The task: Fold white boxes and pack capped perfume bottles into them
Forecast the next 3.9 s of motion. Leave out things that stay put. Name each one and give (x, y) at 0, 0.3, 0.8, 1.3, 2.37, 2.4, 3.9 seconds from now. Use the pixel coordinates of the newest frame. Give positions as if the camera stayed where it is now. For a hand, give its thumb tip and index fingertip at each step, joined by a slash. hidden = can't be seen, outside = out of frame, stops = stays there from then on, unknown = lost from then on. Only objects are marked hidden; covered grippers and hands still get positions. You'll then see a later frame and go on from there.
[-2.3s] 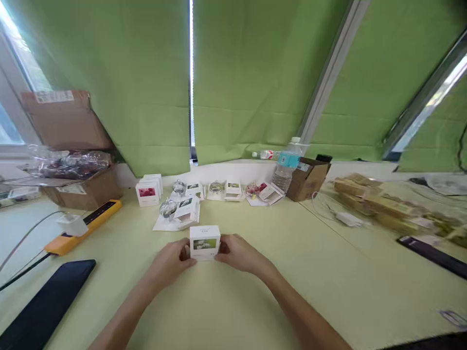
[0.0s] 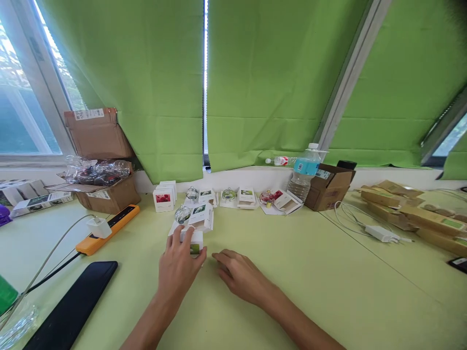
white box with light green flower picture: (194, 243) (168, 237) (152, 229) (155, 215) (164, 198) (163, 198) (161, 205)
left hand: (200, 247)/(195, 230) (177, 243)/(168, 225) (162, 234)/(151, 217) (165, 222)/(158, 207) (170, 207)/(165, 194) (171, 207)/(165, 194) (187, 241)/(186, 235)
right hand: (221, 271)/(212, 261) (221, 270)/(214, 263) (222, 270)/(213, 262) (219, 274)/(214, 273) (217, 277)/(212, 278) (217, 277)/(212, 277) (219, 273)/(216, 276)

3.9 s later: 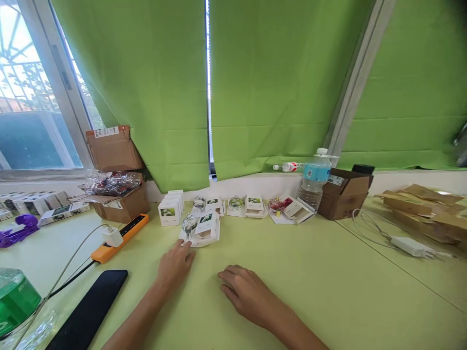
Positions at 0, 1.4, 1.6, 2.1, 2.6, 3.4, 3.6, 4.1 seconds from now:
white box with dark green flower picture: (207, 225) (219, 229) stops
flat white paper insert: (197, 241) (224, 263) (226, 265) (229, 271) (226, 273) (225, 269) stops
round glass perfume bottle: (189, 226) (201, 246) (202, 249) (203, 256) (203, 254) (181, 244) stops
small dark bottle cap: hidden (204, 259) (206, 264) (208, 270) stops
left hand: (194, 251)/(193, 245) (219, 296)/(216, 283) (221, 301)/(219, 292) (220, 292)/(214, 298) (204, 258)/(201, 255) (184, 245)/(180, 245) (182, 244)/(175, 239) (215, 274)/(215, 268)
right hand: (225, 285)/(223, 288) (248, 245)/(247, 243) (246, 245)/(245, 243) (246, 253)/(245, 239) (250, 257)/(244, 241) (254, 256)/(245, 250) stops

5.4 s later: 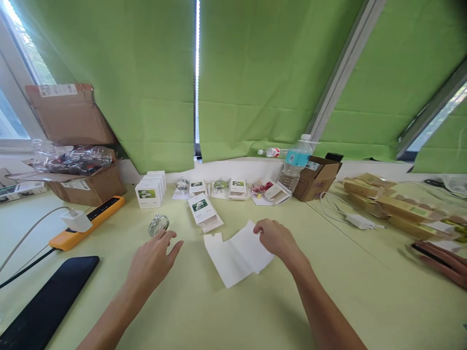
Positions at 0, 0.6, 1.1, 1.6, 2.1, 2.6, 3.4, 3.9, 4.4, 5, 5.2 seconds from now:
white box with dark green flower picture: (204, 211) (204, 211) (204, 211) (205, 228) (204, 250) (204, 250) (205, 249) (205, 245) (204, 249) (201, 244) (201, 245)
flat white paper insert: (238, 254) (263, 237) stops
left hand: (179, 241)/(176, 241) (187, 248)/(185, 247) (188, 252)/(186, 250) (188, 250)/(186, 248) (185, 248)/(185, 249) (191, 248)/(193, 249) (196, 246)/(197, 242) (196, 245)/(203, 238) (195, 246)/(197, 240) stops
right hand: (268, 236)/(257, 233) (220, 237)/(210, 235) (220, 245)/(216, 245) (208, 257)/(211, 266) (203, 282)/(215, 295) (219, 244)/(229, 265) (220, 247)/(225, 265) (215, 243)/(218, 257) (214, 247)/(215, 258) (215, 244)/(211, 253) (214, 245)/(211, 254)

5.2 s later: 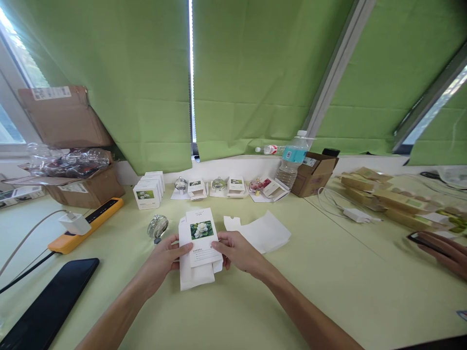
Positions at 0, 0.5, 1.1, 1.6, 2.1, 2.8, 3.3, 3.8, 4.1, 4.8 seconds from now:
white box with dark green flower picture: (200, 243) (201, 242) (200, 241) (199, 241) (196, 241) (196, 242) (201, 236) (203, 235) stops
left hand: (193, 242)/(194, 237) (194, 242)/(195, 236) (194, 241)/(196, 231) (193, 238)/(199, 232) (188, 236)/(193, 228) (187, 234)/(193, 230) (188, 232)/(196, 228) (188, 232)/(198, 227) (189, 236)/(195, 225) (192, 254)/(198, 225)
right hand: (213, 243)/(210, 252) (212, 243)/(209, 252) (211, 242)/(210, 250) (213, 236)/(211, 249) (216, 259)/(209, 223) (209, 264)/(205, 226) (212, 256)/(209, 223) (214, 253)/(210, 222) stops

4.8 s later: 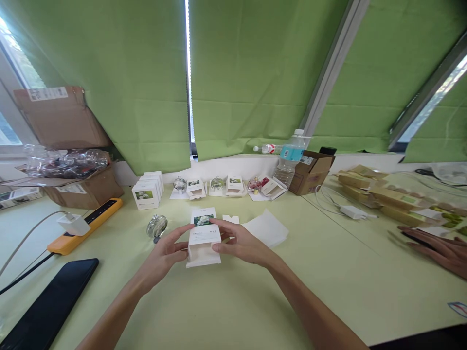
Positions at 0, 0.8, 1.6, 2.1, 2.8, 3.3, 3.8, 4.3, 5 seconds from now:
white box with dark green flower picture: (204, 234) (204, 234) (201, 234) (201, 232) (198, 236) (195, 237) (193, 235) stops
left hand: (192, 252)/(197, 224) (193, 245)/(197, 225) (194, 241)/(196, 226) (190, 234)/(195, 226) (189, 235)/(186, 227) (188, 237)/(188, 228) (185, 232)/(188, 226) stops
right hand: (216, 248)/(210, 220) (217, 247)/(210, 221) (214, 251)/(207, 225) (213, 251)/(207, 227) (210, 258)/(202, 232) (211, 253)/(202, 231) (214, 246)/(206, 233) (209, 256)/(199, 247) (210, 250)/(201, 251)

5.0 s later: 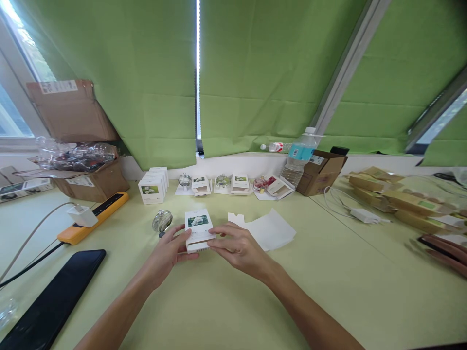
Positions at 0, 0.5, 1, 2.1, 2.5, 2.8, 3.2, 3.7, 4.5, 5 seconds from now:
left hand: (191, 229)/(193, 224) (192, 229)/(192, 223) (193, 229)/(193, 225) (194, 230)/(196, 228) (195, 228)/(190, 214) (201, 237)/(198, 222) stops
right hand: (215, 248)/(206, 248) (216, 246)/(207, 246) (215, 245)/(209, 241) (212, 243)/(208, 229) (214, 241)/(209, 228) (215, 239)/(209, 227) (218, 236)/(211, 226) stops

